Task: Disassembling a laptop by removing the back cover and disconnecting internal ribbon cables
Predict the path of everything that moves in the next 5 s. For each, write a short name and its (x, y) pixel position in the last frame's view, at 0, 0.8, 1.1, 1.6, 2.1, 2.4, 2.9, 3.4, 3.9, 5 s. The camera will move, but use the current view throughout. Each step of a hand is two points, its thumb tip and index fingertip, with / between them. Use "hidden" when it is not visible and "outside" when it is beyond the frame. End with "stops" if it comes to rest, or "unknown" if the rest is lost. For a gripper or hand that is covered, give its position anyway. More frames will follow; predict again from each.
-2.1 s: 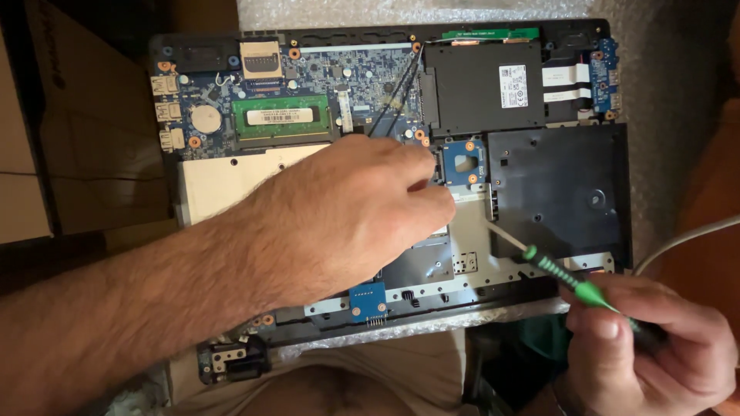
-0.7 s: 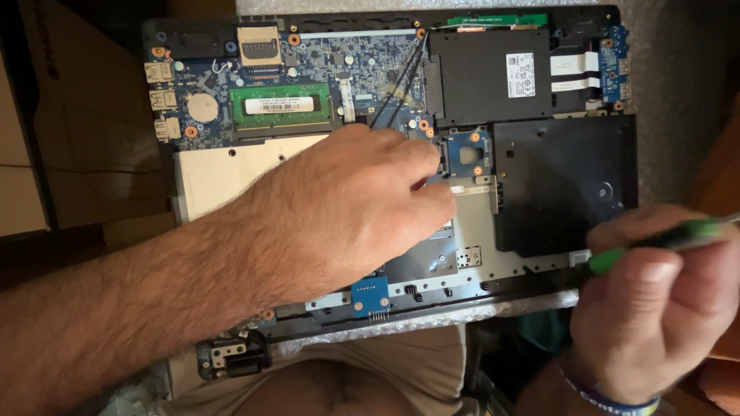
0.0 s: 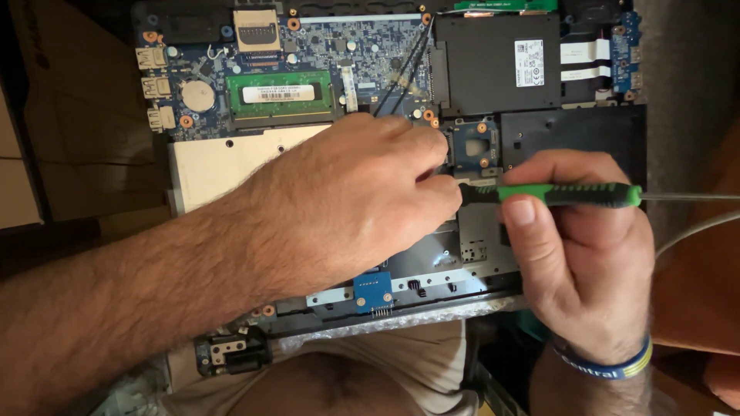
green and black screwdriver: (601, 195) (649, 171) (575, 211) (474, 202) (468, 204) stops
left hand: (408, 195)/(400, 211) (393, 185)/(388, 212) (400, 185)/(391, 212) (408, 188)/(396, 213) (405, 187)/(394, 213) (407, 187)/(392, 213) (412, 191)/(396, 213) (412, 189)/(397, 212) (423, 194)/(402, 211) (422, 188)/(394, 211)
right hand: (524, 199)/(521, 179) (586, 234)/outside (569, 242)/(587, 182) (525, 237)/(493, 198) (526, 240)/(486, 202) (530, 240)/(490, 202) stops

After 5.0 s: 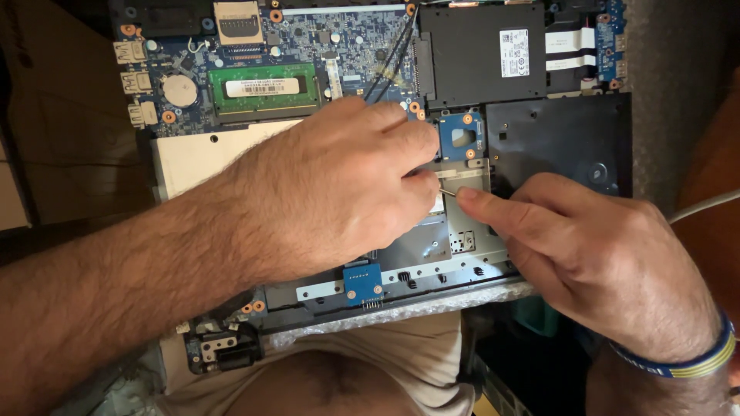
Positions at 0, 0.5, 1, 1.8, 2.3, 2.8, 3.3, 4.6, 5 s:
left hand: (407, 180)/(380, 203) (412, 179)/(384, 202) (408, 176)/(381, 202) (415, 185)/(389, 200) (415, 177)/(383, 199) (406, 176)/(382, 197) (422, 175)/(375, 202) (407, 177)/(379, 200) (403, 170)/(375, 191)

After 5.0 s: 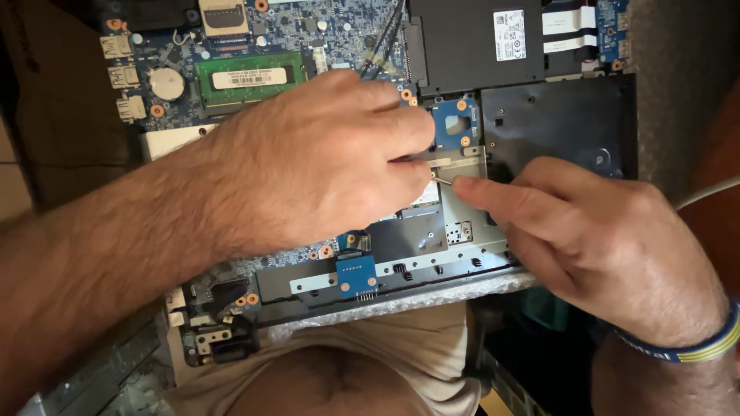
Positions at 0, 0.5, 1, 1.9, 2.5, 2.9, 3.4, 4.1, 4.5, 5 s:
green and black screwdriver: (446, 183) (470, 170) (470, 170) (467, 173) (462, 178) (455, 180) (446, 181) (439, 184) stops
thin black antenna wires: (377, 59) (370, 64) (370, 64) (365, 61) stops
left hand: (395, 159)/(366, 181) (320, 170)/(320, 174) (298, 173)/(312, 186) (370, 171)/(344, 185) (380, 151)/(366, 183) (368, 150)/(365, 181) (370, 154)/(360, 186) (389, 166)/(374, 191) (384, 164)/(374, 190) (397, 169)/(375, 194)
right hand: (522, 219)/(466, 180) (516, 217)/(486, 168) (515, 219)/(490, 173) (510, 220)/(486, 173) (510, 219)/(484, 181) (506, 221)/(475, 181) (507, 220)/(466, 176) (511, 216)/(459, 179) stops

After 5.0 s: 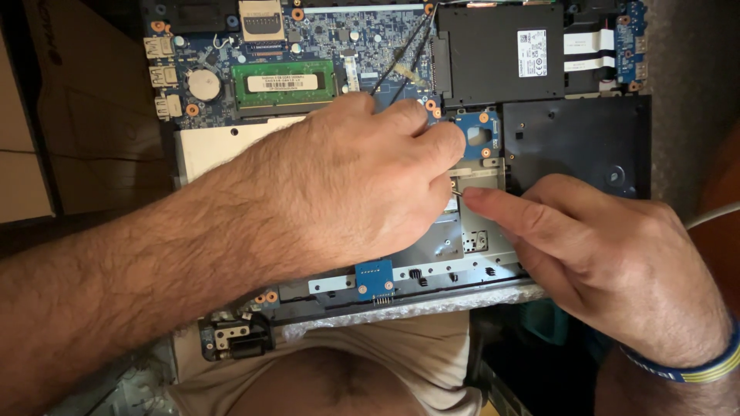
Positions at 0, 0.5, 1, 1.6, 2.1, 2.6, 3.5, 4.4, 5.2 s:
left hand: (421, 177)/(398, 200) (423, 181)/(402, 201) (422, 177)/(400, 203) (424, 181)/(399, 207) (424, 182)/(404, 205) (421, 179)/(402, 209) (416, 181)/(400, 200) (400, 167)/(382, 194) (373, 165)/(378, 198)

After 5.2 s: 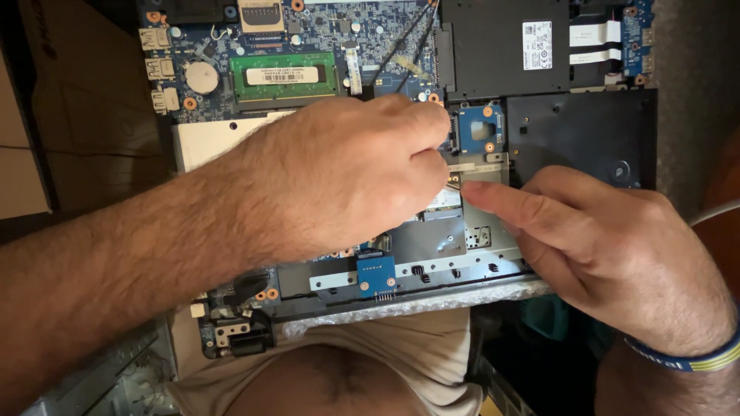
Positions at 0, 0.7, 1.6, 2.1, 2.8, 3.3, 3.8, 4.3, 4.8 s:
left hand: (375, 160)/(380, 193) (389, 162)/(400, 183) (392, 161)/(396, 190) (400, 168)/(397, 188) (405, 163)/(407, 177) (400, 162)/(402, 185) (407, 180)/(371, 199) (402, 178)/(369, 206) (409, 186)/(392, 192)
right hand: (531, 223)/(476, 187) (527, 222)/(476, 186) (528, 223)/(475, 185) (523, 226)/(470, 183) (523, 224)/(470, 183) (519, 225)/(467, 182) stops

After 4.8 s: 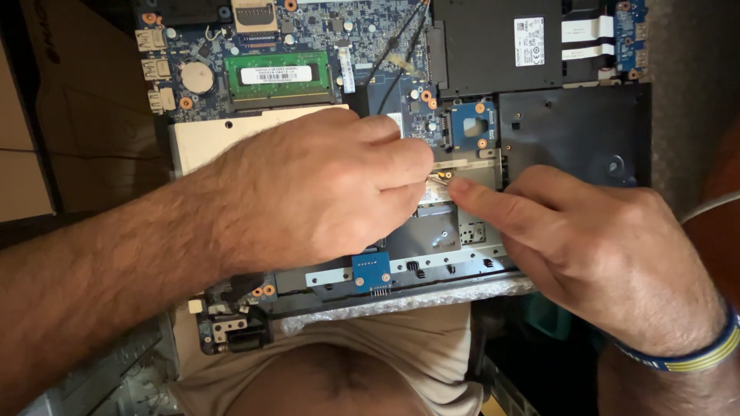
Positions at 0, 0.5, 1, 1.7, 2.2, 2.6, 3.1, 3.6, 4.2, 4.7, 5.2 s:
left hand: (402, 182)/(385, 188) (407, 185)/(388, 198) (408, 187)/(383, 202) (403, 181)/(378, 207) (403, 188)/(377, 205) (395, 177)/(374, 193) (392, 178)/(384, 183) (388, 166)/(393, 175) (384, 160)/(386, 183) (387, 159)/(388, 183) (388, 168)/(391, 190)

